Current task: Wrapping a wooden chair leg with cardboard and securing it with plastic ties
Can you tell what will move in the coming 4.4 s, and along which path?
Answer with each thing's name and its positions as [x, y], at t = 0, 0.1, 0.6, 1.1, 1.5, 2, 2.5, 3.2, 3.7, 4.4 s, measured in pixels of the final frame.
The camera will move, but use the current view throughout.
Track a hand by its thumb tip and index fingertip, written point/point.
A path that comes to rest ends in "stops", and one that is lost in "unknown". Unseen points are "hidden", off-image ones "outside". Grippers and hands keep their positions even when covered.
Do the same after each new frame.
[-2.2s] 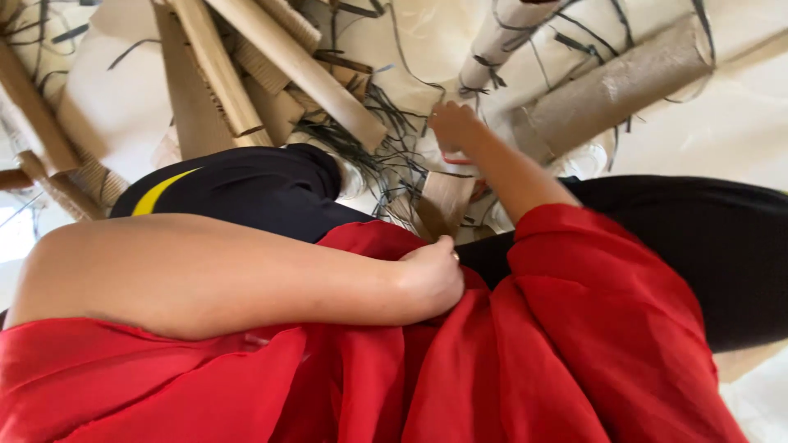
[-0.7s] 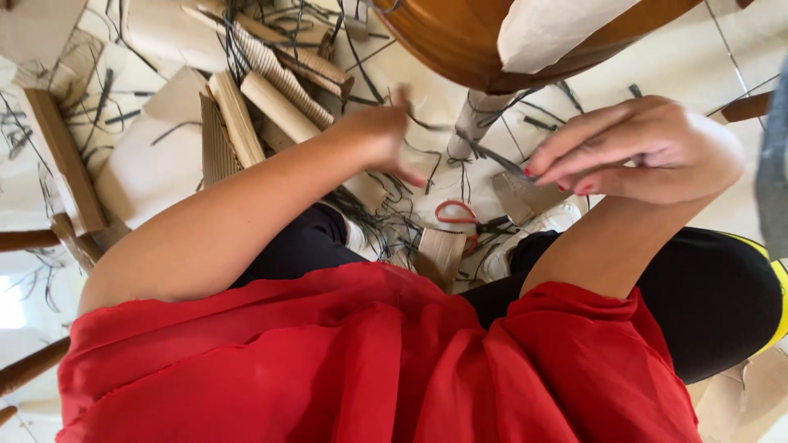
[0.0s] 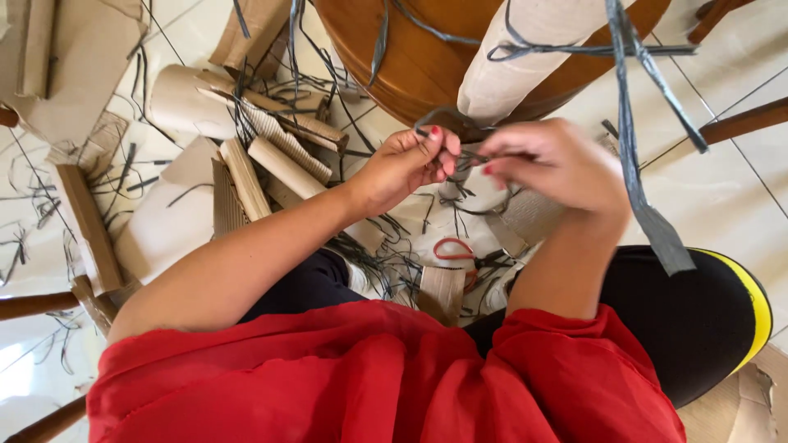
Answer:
dark gray plastic string: [465, 155] [491, 154] [640, 77] [447, 107] [457, 107] [468, 135] [457, 113] [478, 143] [479, 133] [481, 109]
left hand: [441, 132]/[460, 149] [438, 128]/[455, 149] [430, 121]/[423, 98] [448, 118]/[449, 64] [450, 102]/[450, 93] [459, 117]/[454, 116] [450, 114]/[451, 112] [472, 169]/[470, 174] [510, 205]/[509, 206] [482, 123]/[488, 113]
right hand: [494, 169]/[486, 167] [536, 154]/[532, 161] outside [515, 37]/[548, 39] [515, 108]/[570, 100] [493, 119]/[540, 107] [454, 106]/[497, 63] [457, 96]/[511, 83] [504, 138]/[508, 137] [487, 122]/[504, 152]

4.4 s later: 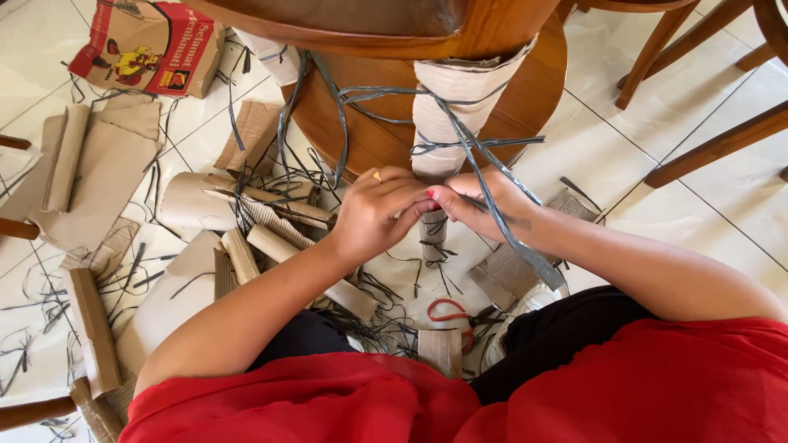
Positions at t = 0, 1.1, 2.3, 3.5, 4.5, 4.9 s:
dark gray plastic string: [431, 188] [432, 197] [409, 179] [421, 208] [417, 211] [405, 203]
left hand: [433, 199]/[436, 191] [423, 194]/[429, 191] [387, 168]/[402, 169] [398, 185]/[402, 174] [348, 184]/[354, 199] [369, 153]/[372, 162]
right hand: [437, 198]/[457, 220] [447, 208]/[452, 199] [451, 201]/[423, 192] [444, 228]/[443, 231] [446, 220]/[442, 216] [424, 249]/[434, 246]

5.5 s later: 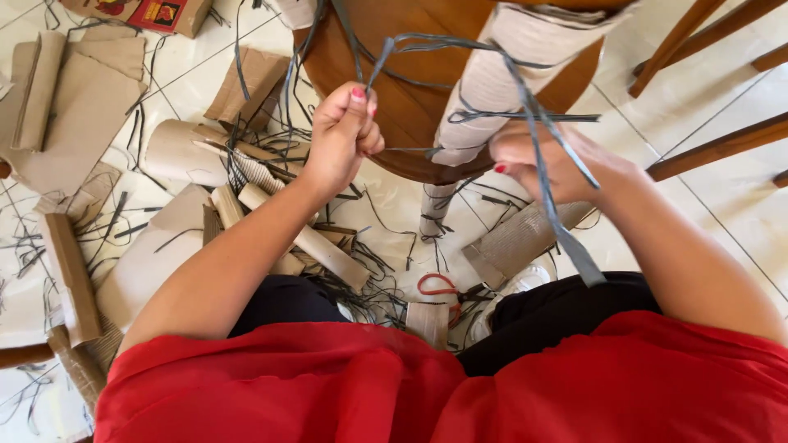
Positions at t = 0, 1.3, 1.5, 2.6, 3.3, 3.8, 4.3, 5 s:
dark gray plastic string: [425, 150] [457, 161] [434, 166] [441, 160] [440, 163] [440, 172] [439, 168] [436, 166]
left hand: [354, 89]/[369, 111] [446, 194]/[458, 167] [442, 181]/[448, 173] [423, 151]/[427, 147] [440, 187]/[440, 180] [430, 172]/[406, 154] [425, 176]/[411, 147] [399, 167]/[408, 152]
right hand: [512, 166]/[511, 168] [461, 219]/[472, 225] [437, 209]/[440, 206] [462, 165]/[457, 170] [451, 167]/[445, 168] [443, 169]/[441, 166] [444, 191]/[443, 179] [454, 204]/[449, 209]

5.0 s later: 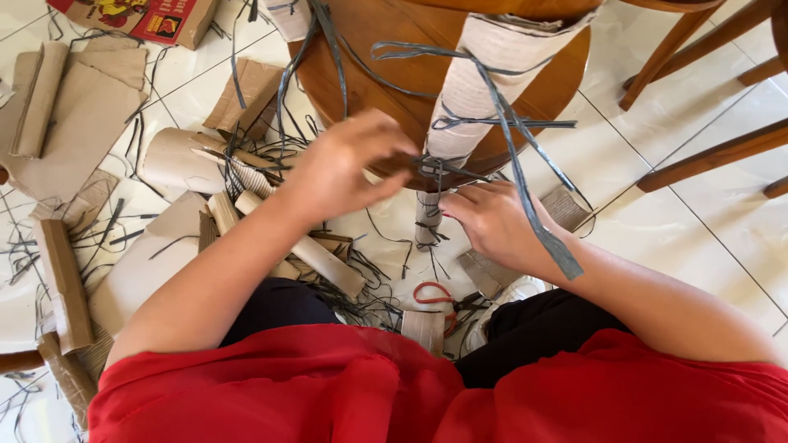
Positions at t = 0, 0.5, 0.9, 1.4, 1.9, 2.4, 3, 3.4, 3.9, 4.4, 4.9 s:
dark gray plastic string: [436, 166] [436, 167] [441, 160] [437, 155] [431, 152] [442, 160] [445, 163] [435, 156] [432, 158] [428, 148] [425, 151]
left hand: [401, 167]/[409, 152] [423, 159]/[405, 158] [410, 149]/[388, 145] [401, 159]/[380, 150] [391, 159]/[381, 147] [436, 162]/[423, 117] [437, 157]/[430, 109] [429, 160]/[427, 112] [428, 170]/[424, 172] [426, 179]/[422, 159] [423, 179]/[440, 145]
right hand: [453, 204]/[449, 209] [461, 206]/[458, 215] [491, 188]/[502, 201] [508, 156]/[507, 164] [503, 155]/[500, 165] [507, 147]/[513, 135] [492, 176]/[493, 174] [484, 172]/[490, 182] [465, 194]/[471, 200] [480, 181]/[496, 196] [486, 196]/[497, 207]

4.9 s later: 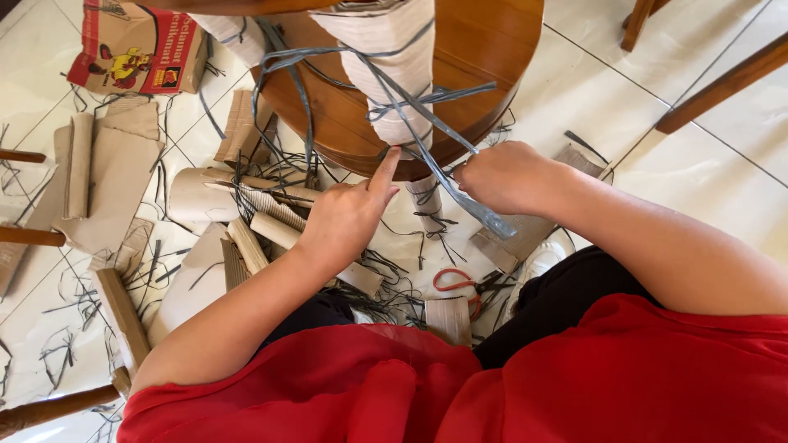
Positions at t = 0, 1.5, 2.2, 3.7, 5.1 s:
dark gray plastic string: [409, 149] [407, 145] [388, 129] stops
left hand: [391, 183]/[399, 147] [396, 198]/[396, 158] [383, 261]/[394, 243] [378, 277]/[381, 261] [376, 155]/[372, 156]
right hand: [469, 185]/[485, 193] [449, 184]/[464, 175] [560, 159]/[570, 157] [434, 245]/[433, 246] [487, 122]/[480, 141]

